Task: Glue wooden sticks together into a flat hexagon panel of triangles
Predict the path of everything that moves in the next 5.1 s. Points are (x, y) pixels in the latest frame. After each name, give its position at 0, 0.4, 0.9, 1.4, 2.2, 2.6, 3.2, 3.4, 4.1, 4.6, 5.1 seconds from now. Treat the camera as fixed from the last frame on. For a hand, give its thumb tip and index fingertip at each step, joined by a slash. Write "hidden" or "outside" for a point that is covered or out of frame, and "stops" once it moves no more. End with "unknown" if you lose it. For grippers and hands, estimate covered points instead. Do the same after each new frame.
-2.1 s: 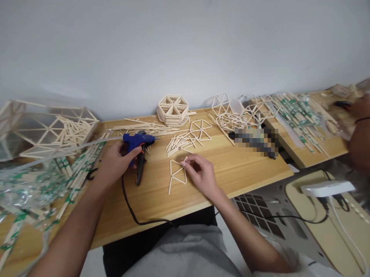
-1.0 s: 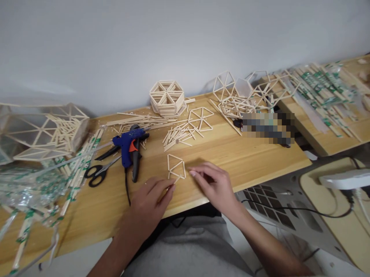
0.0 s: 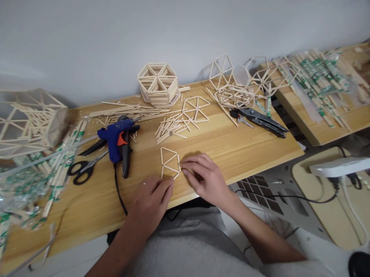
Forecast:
short wooden stick: (175, 177) (176, 176) (176, 176) (175, 176) (175, 177) (167, 182) stops
left hand: (169, 183)/(173, 183) (170, 182)/(174, 181) (170, 181)/(174, 182) (169, 181)/(174, 181) (167, 182)/(172, 178) (156, 185)/(159, 181) (159, 187)/(163, 183) (159, 186)/(163, 184) (159, 186)/(163, 184) (158, 186)/(162, 183) (121, 168)/(122, 170)
right hand: (186, 170)/(178, 168) (185, 171)/(177, 169) (184, 172)/(177, 169) (185, 171)/(176, 169) (185, 172)/(178, 169) (174, 180)/(168, 180) (174, 181)/(169, 183) (174, 182)/(169, 183) (174, 181)/(168, 174) (176, 179)/(168, 168) (177, 178)/(172, 164)

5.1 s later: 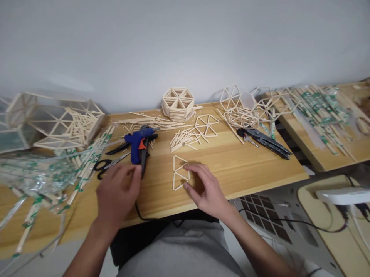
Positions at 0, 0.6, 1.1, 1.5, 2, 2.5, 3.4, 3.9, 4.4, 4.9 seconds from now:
blue hot glue gun: (137, 140) (128, 148) (142, 197) (145, 200) (145, 201) (144, 203) (134, 155) stops
left hand: (142, 168)/(141, 170) (136, 158)/(130, 156) (144, 201)/(142, 201) (149, 204)/(148, 205) (150, 204)/(146, 204) (148, 206)/(144, 204) (139, 175)/(137, 169) (170, 187)/(177, 185) stops
right hand: (187, 183)/(184, 170) (184, 189)/(179, 187) (183, 190)/(177, 189) (183, 189)/(178, 188) (183, 189)/(179, 188) (183, 188)/(180, 187) (182, 188)/(180, 180) (182, 188)/(180, 183) stops

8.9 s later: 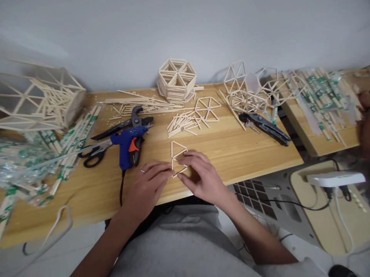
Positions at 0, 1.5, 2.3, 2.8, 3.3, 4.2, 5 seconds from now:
blue hot glue gun: (126, 140) (125, 140) (123, 160) (124, 159) (120, 145) (125, 128) (125, 128)
short wooden stick: hidden (189, 132) (168, 157) (166, 158) (178, 152) (178, 159) (164, 161)
left hand: (167, 175)/(175, 174) (131, 149)/(124, 150) (126, 163)/(130, 173) (129, 163)/(130, 175) (131, 153)/(129, 158) (134, 151)/(130, 152) (158, 166)/(159, 166)
right hand: (181, 174)/(178, 166) (194, 134)/(189, 132) (172, 158)/(170, 161) (170, 160)/(167, 162) (179, 155)/(178, 158) (176, 164)/(178, 163) (181, 159)/(179, 154)

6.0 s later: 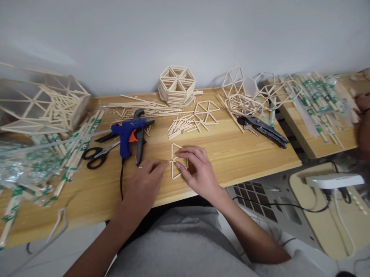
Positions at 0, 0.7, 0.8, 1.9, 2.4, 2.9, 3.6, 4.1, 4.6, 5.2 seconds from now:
blue hot glue gun: (128, 131) (128, 131) (128, 131) (128, 131) (128, 131) (128, 131) (128, 131) (128, 131) (118, 128) (129, 137)
short wooden stick: hidden hidden hidden hidden hidden hidden hidden hidden (175, 133) (170, 140)
left hand: (161, 169)/(168, 165) (158, 170)/(170, 164) (158, 169)/(170, 164) (160, 168)/(170, 164) (160, 167)/(168, 164) (160, 167)/(168, 165) (136, 163)/(144, 154) (132, 135)/(126, 142) (124, 137)/(123, 131) (136, 142)/(138, 150)
right hand: (178, 163)/(175, 157) (177, 164)/(175, 159) (177, 164)/(175, 159) (178, 164)/(175, 159) (177, 164)/(175, 159) (177, 164)/(175, 159) (180, 162)/(177, 157) (177, 139)/(173, 138) (177, 136)/(174, 138) (171, 141)/(167, 142)

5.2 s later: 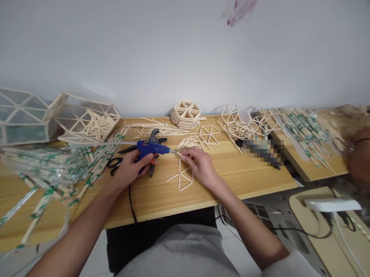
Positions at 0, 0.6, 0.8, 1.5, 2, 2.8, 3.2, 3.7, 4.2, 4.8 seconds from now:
short wooden stick: (180, 155) (179, 155) (179, 155) (190, 161) (185, 169) (173, 189) (176, 189) (177, 189) (177, 189) (172, 187)
left hand: (155, 154)/(154, 161) (155, 154)/(151, 161) (156, 155)/(151, 161) (150, 152)/(142, 160) (161, 171)/(159, 167) (165, 189)/(170, 191) (168, 188)/(172, 190) (170, 189)/(174, 191) (171, 189)/(175, 191) (166, 187)/(165, 183)
right hand: (182, 156)/(178, 156) (181, 156)/(177, 157) (181, 156)/(177, 156) (190, 163)/(186, 159) (182, 175)/(185, 172) (190, 172)/(187, 169) (188, 173)/(185, 171) (181, 179)/(181, 172) (181, 180)/(181, 174) (178, 178)/(176, 177)

